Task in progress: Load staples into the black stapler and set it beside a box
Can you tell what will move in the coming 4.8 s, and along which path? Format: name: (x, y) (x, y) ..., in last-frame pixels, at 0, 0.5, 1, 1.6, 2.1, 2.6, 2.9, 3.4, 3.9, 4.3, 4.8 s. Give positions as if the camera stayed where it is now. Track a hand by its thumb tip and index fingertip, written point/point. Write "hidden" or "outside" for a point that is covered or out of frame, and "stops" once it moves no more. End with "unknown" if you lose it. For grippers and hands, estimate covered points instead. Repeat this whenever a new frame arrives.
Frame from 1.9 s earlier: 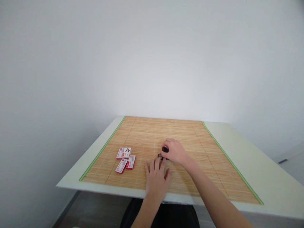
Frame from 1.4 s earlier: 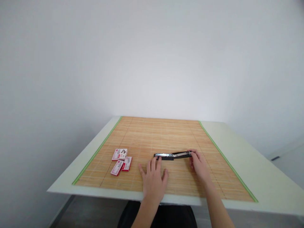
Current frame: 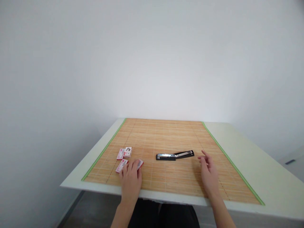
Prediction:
red and white staple box: (139, 164) (175, 174) (180, 179) (172, 172) (175, 172) (165, 172) (170, 172) (171, 169) (173, 172) stops
silver strip of staples: hidden hidden hidden hidden hidden hidden (174, 169) (176, 173) (179, 177) (180, 180) (177, 170)
left hand: (140, 169)/(141, 161) (174, 179)/(178, 165) (175, 187)/(171, 169) (169, 178)/(169, 171) (168, 178)/(167, 170) (167, 178)/(166, 171) (168, 179)/(166, 170) (169, 180)/(167, 169) (167, 180)/(164, 165) (166, 177)/(164, 169) (166, 177)/(164, 170)
right hand: (202, 159)/(203, 153) (186, 170)/(184, 166) (184, 169)/(183, 163) (185, 170)/(186, 168) (185, 168)/(185, 164) (170, 171)/(168, 174) (176, 169)/(174, 170) (187, 168)/(184, 165) (182, 173)/(180, 168) (182, 182)/(180, 181) (178, 170)/(179, 176)

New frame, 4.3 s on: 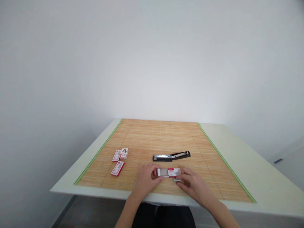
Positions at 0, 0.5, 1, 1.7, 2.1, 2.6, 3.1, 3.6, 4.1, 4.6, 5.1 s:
black stapler: (171, 156) (171, 156) (171, 156) (171, 156) (172, 158) (176, 163) (174, 164) (176, 165) (168, 163) (165, 163) (177, 167)
silver strip of staples: (177, 181) (173, 171) (173, 171) (168, 172) (168, 171) (166, 163) (165, 164) (164, 164) (164, 164) hidden hidden
left hand: (163, 178)/(161, 170) (163, 178)/(161, 171) (164, 179)/(162, 169) (159, 168)/(157, 164) (161, 164)/(159, 159) (164, 170)/(162, 164) (163, 171)/(162, 164) (163, 171)/(162, 164) (163, 170)/(162, 163) (163, 169)/(161, 161) (167, 177)/(167, 163)
right hand: (179, 183)/(177, 182) (175, 170)/(175, 176) (178, 170)/(175, 165) (171, 176)/(168, 168) (167, 171)/(166, 172) (167, 164)/(166, 165) (172, 164)/(172, 168) (189, 157)/(189, 155) (167, 157)/(170, 158) (166, 165)/(167, 164) (177, 163)/(177, 164)

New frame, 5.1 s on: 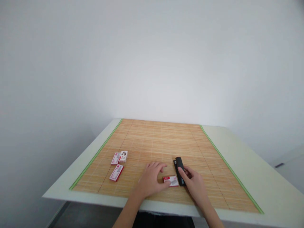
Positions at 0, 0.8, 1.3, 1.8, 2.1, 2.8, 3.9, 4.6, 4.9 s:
black stapler: (180, 172) (178, 172) (171, 173) stops
red and white staple box: (171, 181) (164, 178) (168, 179) (170, 188) stops
red and white staple box: (116, 158) (116, 158) (116, 158) (116, 158) (116, 158) (163, 176) (169, 185) stops
red and white staple box: (116, 172) (116, 172) (116, 172) (116, 172) (116, 172) (116, 172) (117, 173) (160, 172) (165, 176)
left hand: (169, 184)/(169, 168) (165, 189)/(161, 173) (166, 188)/(166, 172) (138, 175)/(136, 166) (118, 162)/(115, 156) (168, 183)/(163, 168) (119, 176)/(115, 162) (160, 183)/(161, 165) (167, 188)/(168, 171)
right hand: (180, 169)/(179, 169) (178, 170)/(177, 172) (172, 171)/(170, 174) (180, 169)/(173, 167) (181, 169)/(174, 167) (173, 173)/(173, 167) (176, 172)/(174, 166) (174, 173)/(172, 167) (174, 173)/(172, 167)

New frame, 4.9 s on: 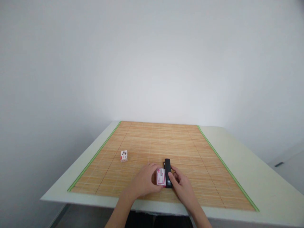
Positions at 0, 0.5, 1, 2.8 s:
black stapler: (168, 173) (168, 173) (168, 173) (209, 172)
red and white staple box: (159, 184) (159, 184) (159, 184) (203, 182)
red and white staple box: (161, 182) (161, 182) (161, 182) (203, 180)
red and white staple box: (161, 177) (161, 177) (161, 177) (204, 176)
small white box with black picture: (124, 156) (124, 156) (142, 159) (198, 163)
left hand: (163, 188)/(165, 172) (142, 160)/(141, 156) (141, 154)/(141, 156) unknown
right hand: (170, 174)/(169, 168) (173, 171)/(171, 165) (171, 181)/(176, 166) (210, 188)/(208, 172)

